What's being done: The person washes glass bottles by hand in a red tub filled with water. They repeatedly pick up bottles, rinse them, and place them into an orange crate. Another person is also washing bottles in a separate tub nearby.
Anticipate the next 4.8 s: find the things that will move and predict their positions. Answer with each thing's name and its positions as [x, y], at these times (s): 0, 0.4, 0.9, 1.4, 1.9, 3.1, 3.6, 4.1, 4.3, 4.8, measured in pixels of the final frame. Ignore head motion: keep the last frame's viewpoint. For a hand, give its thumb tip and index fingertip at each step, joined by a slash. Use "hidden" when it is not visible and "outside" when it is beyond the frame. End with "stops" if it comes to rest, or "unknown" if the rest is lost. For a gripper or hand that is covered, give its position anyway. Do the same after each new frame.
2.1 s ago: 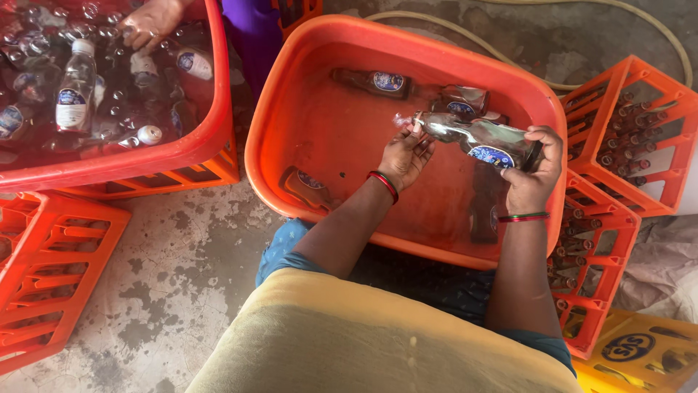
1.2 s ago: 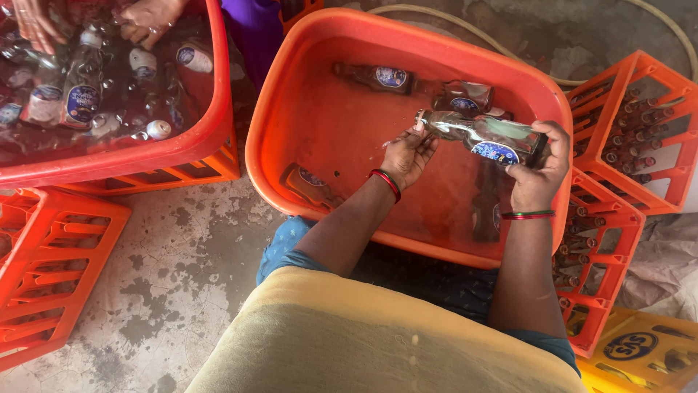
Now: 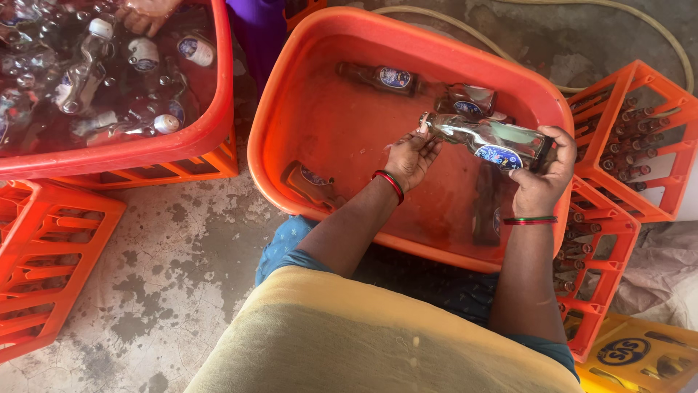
glass bottle with blue label: [490, 140] [490, 141] [477, 140] stops
left hand: [424, 129]/[428, 130] [426, 127]/[421, 123] [440, 117]/[437, 104] [418, 118]/[423, 115] [416, 119]/[412, 118] [417, 121]/[413, 122] [419, 123]/[415, 123] [419, 124]/[414, 125] [420, 127]/[414, 126] [419, 132]/[412, 127]
right hand: [514, 171]/[549, 130] [514, 171]/[547, 130] [500, 175]/[516, 142] [494, 169]/[522, 138] [493, 168]/[523, 137] [497, 167]/[526, 136] stops

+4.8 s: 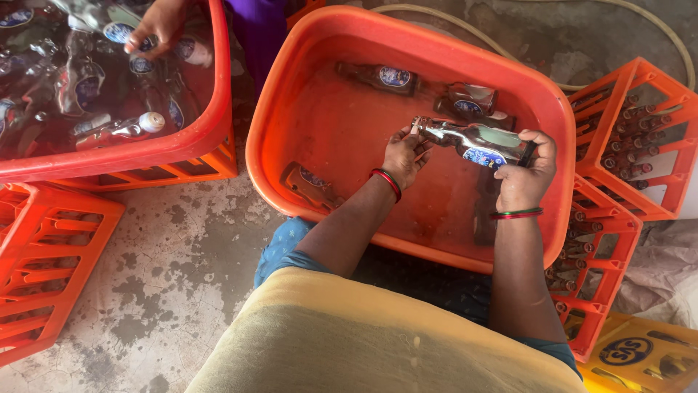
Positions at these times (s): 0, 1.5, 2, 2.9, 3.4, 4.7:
glass bottle with blue label: [477, 142] [661, 259] [547, 298] hidden hidden hidden
glass bottle with blue label: [380, 76] [380, 76] [380, 76] [368, 102] [448, 92] [465, 155]
left hand: [417, 133]/[410, 128] [616, 264]/[649, 222] [395, 127]/[402, 104] [350, 100]/[343, 93] [451, 90]/[440, 49] [414, 139]/[414, 134]
right hand: [497, 169]/[525, 135] [632, 258]/[685, 248] [534, 292]/[558, 293] [568, 266]/[576, 268] [522, 149]/[527, 140] [495, 156]/[485, 159]

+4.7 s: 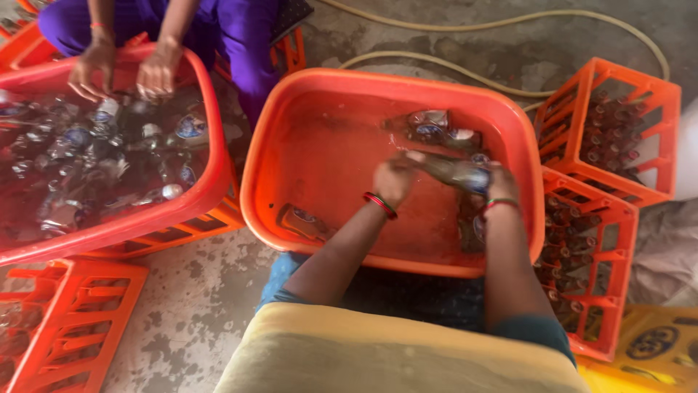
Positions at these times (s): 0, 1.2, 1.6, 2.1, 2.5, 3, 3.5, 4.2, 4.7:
glass bottle with blue label: [449, 170] [434, 186] [451, 165] [461, 176] [432, 190] [443, 173] [436, 178] [434, 188] [440, 180]
left hand: [401, 162]/[401, 159] [398, 150]/[401, 156] [417, 149]/[419, 150] [430, 161]/[425, 156] [402, 146]/[403, 150] [415, 149]/[410, 149] [403, 147]/[400, 150] [423, 167]/[412, 162] [422, 161]/[418, 157]
right hand: [478, 167]/[470, 171] [490, 171]/[470, 180] [495, 179]/[490, 168] [504, 172]/[492, 173] [499, 178]/[495, 171] [486, 172]/[472, 171] [483, 172]/[480, 169] [465, 188]/[462, 188] [495, 177]/[490, 173]

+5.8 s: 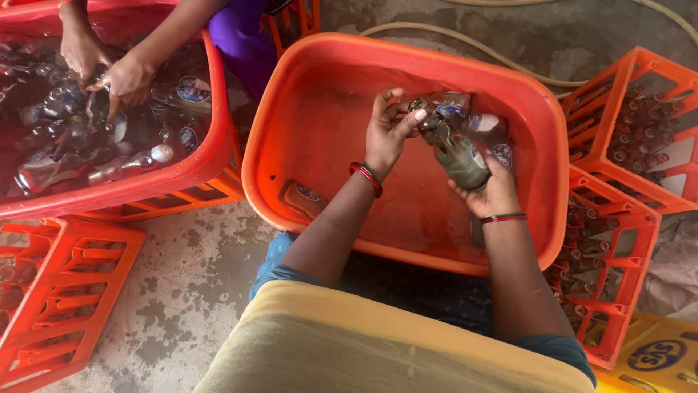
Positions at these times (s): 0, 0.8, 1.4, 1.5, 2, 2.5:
glass bottle with blue label: [452, 148] [457, 136] [463, 145] [465, 146] [467, 142] [472, 142]
left hand: [420, 114]/[403, 94] [397, 110]/[404, 107] [402, 124]/[409, 130] [405, 128]/[408, 128] [404, 128]/[414, 133] [405, 128]/[412, 141]
right hand: [491, 151]/[470, 150] [490, 155]/[504, 136] [477, 162]/[517, 142] [478, 163]/[520, 142] [483, 158]/[529, 137] [488, 155]/[533, 134]

